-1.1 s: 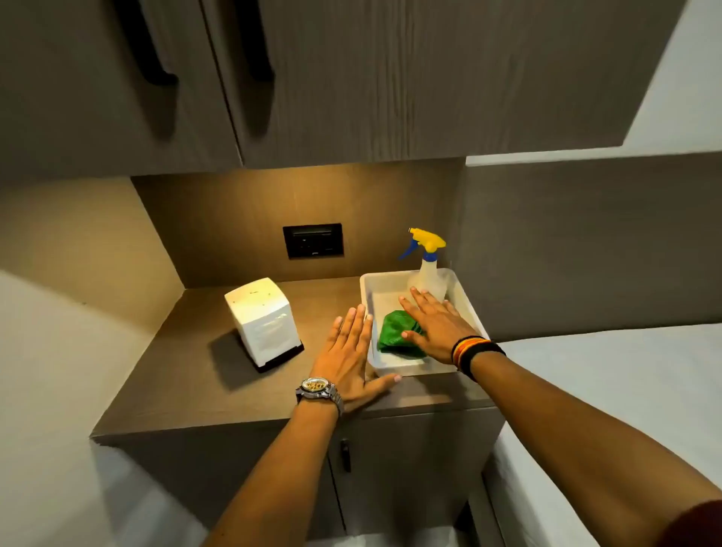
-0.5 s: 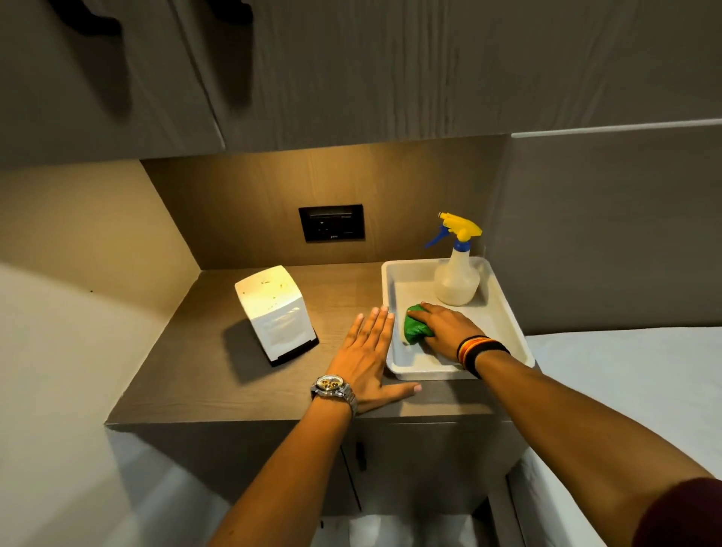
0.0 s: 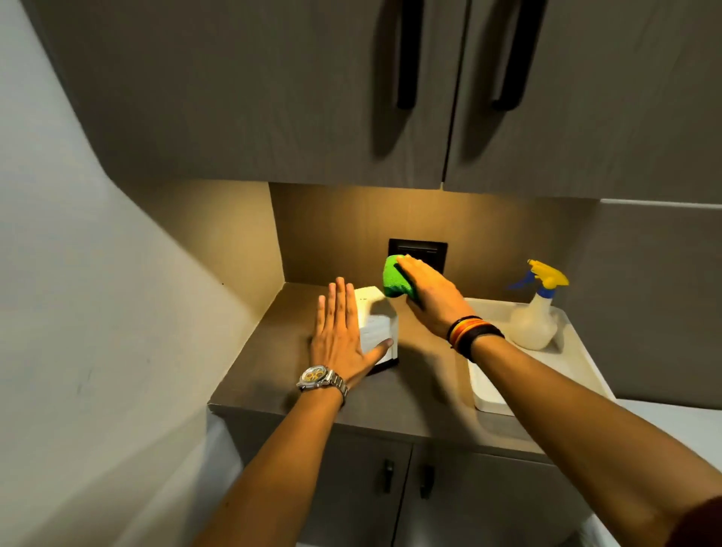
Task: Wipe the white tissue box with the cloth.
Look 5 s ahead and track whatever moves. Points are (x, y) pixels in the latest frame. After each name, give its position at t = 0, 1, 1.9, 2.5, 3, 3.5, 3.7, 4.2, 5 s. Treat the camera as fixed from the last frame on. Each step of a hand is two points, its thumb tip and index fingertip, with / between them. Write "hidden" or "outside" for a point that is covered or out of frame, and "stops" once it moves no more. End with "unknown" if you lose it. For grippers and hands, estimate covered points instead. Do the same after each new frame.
green cloth: (396, 277) (367, 297) (366, 311) (379, 336) (427, 333) (408, 333) (407, 314) (407, 337) (403, 307)
left hand: (392, 339)/(346, 287) (387, 348)/(331, 298) (384, 348)/(331, 294) (366, 357)/(339, 305) (375, 305)/(367, 280) (379, 308)/(373, 289) (378, 309)/(373, 290) (382, 308)/(376, 289) (384, 309)/(377, 289)
right hand: (412, 299)/(402, 261) (384, 309)/(370, 283) (393, 318)/(363, 304) (402, 342)/(371, 329) (414, 340)/(421, 326) (405, 349)/(403, 321) (404, 329)/(400, 301) (396, 359)/(408, 325) (407, 334)/(397, 294)

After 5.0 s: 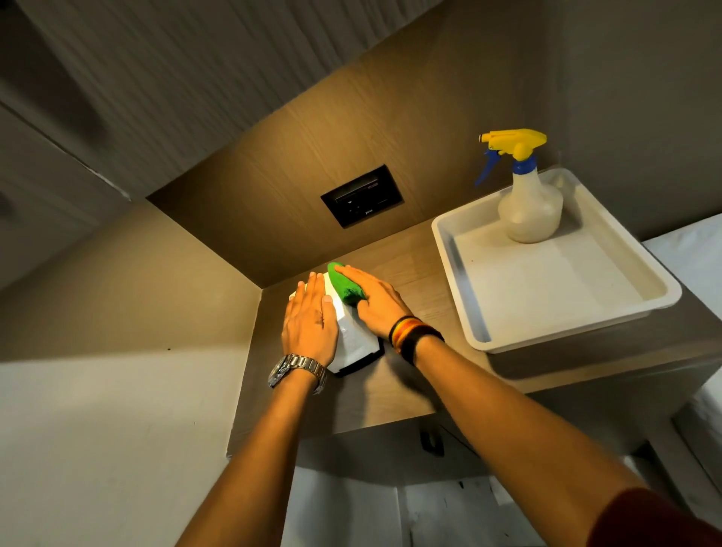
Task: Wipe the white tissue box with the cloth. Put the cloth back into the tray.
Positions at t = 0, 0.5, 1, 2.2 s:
green cloth: (345, 285) (358, 307) (354, 291) (542, 277)
left hand: (325, 298)/(316, 274) (326, 298)/(316, 275) (325, 298)/(315, 274) (484, 301)/(462, 268)
right hand: (371, 306)/(340, 267) (377, 336)/(366, 284) (370, 314)/(353, 275) (501, 317)/(523, 265)

